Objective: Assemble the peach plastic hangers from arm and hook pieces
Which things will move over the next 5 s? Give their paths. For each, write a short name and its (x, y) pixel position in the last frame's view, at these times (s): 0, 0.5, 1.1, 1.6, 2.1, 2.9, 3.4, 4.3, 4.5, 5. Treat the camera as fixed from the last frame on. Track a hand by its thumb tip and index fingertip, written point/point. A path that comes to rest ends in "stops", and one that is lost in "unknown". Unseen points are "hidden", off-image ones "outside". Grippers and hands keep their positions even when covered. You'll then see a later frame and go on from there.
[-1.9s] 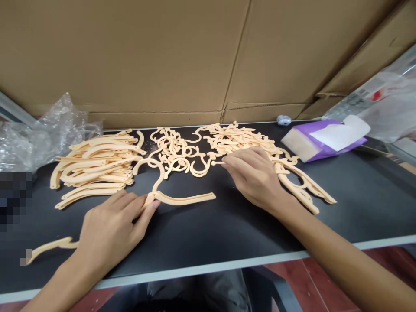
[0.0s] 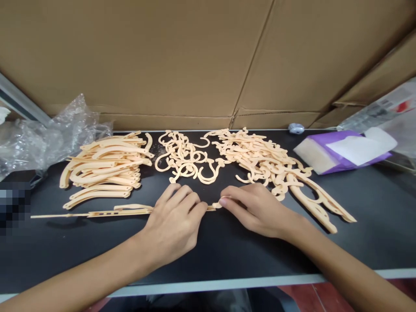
peach folding hanger: (143, 211) (148, 207) (154, 209) (152, 208) stops
peach notched hanger end piece: (222, 204) (217, 206) (219, 208) (218, 208) (231, 196) (221, 208) stops
right hand: (222, 200)/(223, 204) (219, 202)/(223, 205) (219, 205)/(221, 210) (219, 204)/(217, 203) (223, 200)/(219, 200) (221, 209)/(229, 217) (221, 210)/(228, 218) (221, 209)/(236, 222) (220, 210)/(237, 223) (222, 208)/(236, 218)

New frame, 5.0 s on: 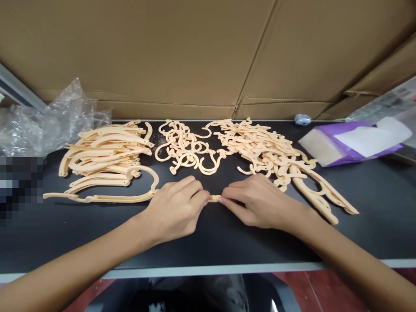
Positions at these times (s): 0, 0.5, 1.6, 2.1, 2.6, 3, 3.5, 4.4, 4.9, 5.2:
peach folding hanger: (148, 196) (149, 195) (170, 145) (165, 147) (148, 140) (173, 151) (204, 156) (210, 149) (213, 147) (206, 160)
left hand: (203, 199)/(202, 202) (201, 201)/(202, 204) (199, 203)/(206, 201) (181, 161)/(188, 154) (175, 149)/(178, 143) (192, 168)/(196, 166) (199, 177)/(201, 169) (187, 169)/(185, 156) (168, 147)/(168, 146) (172, 146)/(174, 149)
right hand: (222, 198)/(235, 208) (227, 200)/(235, 209) (242, 173)/(244, 183) (241, 173)/(243, 184) (252, 164)/(261, 186) (255, 167)/(243, 176) (225, 188)/(215, 186) (237, 176)/(231, 176) (234, 176)/(229, 177) (229, 187)/(226, 192)

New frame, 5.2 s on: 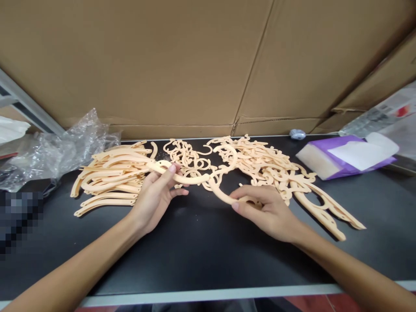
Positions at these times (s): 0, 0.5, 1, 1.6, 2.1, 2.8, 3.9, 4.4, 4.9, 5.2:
peach folding hanger: (210, 178) (209, 206) (214, 204) (215, 205) (218, 223) (355, 208) hidden (373, 214) (366, 221) (366, 221)
folded peach hanger: (327, 209) (327, 209) (327, 209) (327, 209) (327, 209) (327, 209) hidden (365, 223) (362, 230) (362, 230)
left hand: (180, 167)/(181, 168) (206, 192)/(204, 187) (207, 197)/(210, 186) (213, 231)/(214, 186) (210, 249)/(221, 203) (212, 219)/(217, 204) (210, 217)/(215, 205) (209, 214)/(215, 206) (210, 216)/(215, 208) (157, 210)/(173, 204)
right hand: (233, 203)/(230, 208) (225, 230)/(222, 230) (221, 224)/(228, 217) (219, 225)/(225, 211) (220, 241)/(217, 219) (341, 216)/(359, 206) unknown

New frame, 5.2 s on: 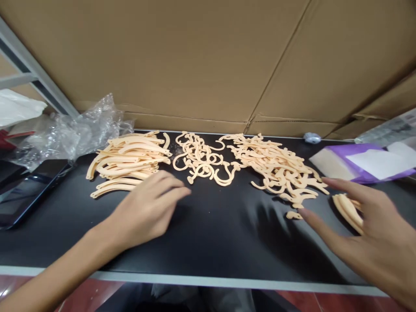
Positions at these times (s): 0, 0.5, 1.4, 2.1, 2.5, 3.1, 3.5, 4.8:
curved peach hanger arm: (117, 187) (129, 190) (183, 206) (193, 197) (193, 192) (191, 194) (189, 193) (191, 190)
peach hanger hook: (226, 176) (226, 176) (223, 178) (226, 175) (227, 175) (241, 182) (233, 184) (231, 185)
left hand: (173, 198)/(188, 193) (129, 206)/(141, 191) (175, 225)/(188, 219) (211, 210)/(209, 212) (213, 204)/(213, 207) (210, 203)/(213, 206) (204, 201)/(212, 204) (205, 200)/(212, 202)
right hand: (307, 205)/(325, 178) (234, 184)/(227, 181) (237, 188)/(228, 189) (233, 186)/(225, 184) (233, 181)/(228, 182) (247, 172)/(247, 169) (241, 179)/(237, 177) (235, 184)/(228, 174)

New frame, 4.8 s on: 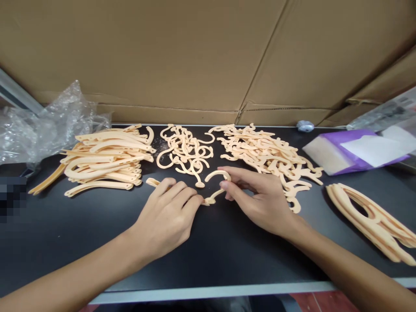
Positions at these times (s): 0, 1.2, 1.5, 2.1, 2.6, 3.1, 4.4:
curved peach hanger arm: (176, 192) (178, 194) (178, 194) (178, 195) (176, 193) (171, 187) (149, 174)
peach hanger hook: (219, 184) (224, 188) (221, 185) (218, 188) (222, 192) (217, 172) (187, 149)
left hand: (191, 202)/(199, 204) (196, 204)/(200, 209) (195, 205)/(200, 210) (201, 206)/(201, 210) (195, 204)/(207, 200) (185, 193)/(201, 184) (171, 172)/(175, 164)
right hand: (223, 183)/(215, 172) (211, 208)/(213, 211) (207, 215)/(214, 206) (204, 210)/(212, 204) (210, 214)/(212, 207) (251, 155)/(248, 160) (245, 161)/(244, 165)

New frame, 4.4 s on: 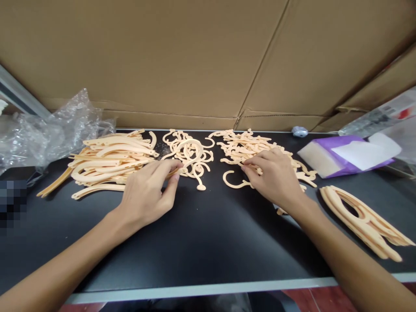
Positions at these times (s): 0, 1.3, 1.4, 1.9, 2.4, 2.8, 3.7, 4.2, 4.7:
curved peach hanger arm: (156, 176) (130, 154) (137, 158) (151, 169) (153, 173) (157, 179) (175, 178) (173, 183) (172, 184)
peach hanger hook: (191, 153) (153, 117) (160, 121) (178, 142) (174, 142) (177, 150) (194, 207) (189, 207) (182, 207)
curved peach hanger arm: (258, 171) (184, 159) (191, 160) (202, 161) (204, 164) (210, 167) (242, 167) (236, 171) (236, 176)
left hand: (176, 173)/(180, 167) (149, 148)/(150, 139) (154, 152)/(156, 143) (169, 167)/(171, 159) (176, 172)/(176, 162) (182, 177)/(179, 175) (186, 188)/(200, 186) (188, 192)/(200, 190) (188, 193)/(198, 192)
right hand: (245, 164)/(244, 168) (211, 165)/(206, 166) (221, 162)/(216, 163) (232, 154)/(225, 157) (233, 155)/(225, 159) (225, 156)/(221, 162) (219, 172)/(216, 174) (215, 177)/(213, 179) (214, 180)/(209, 183)

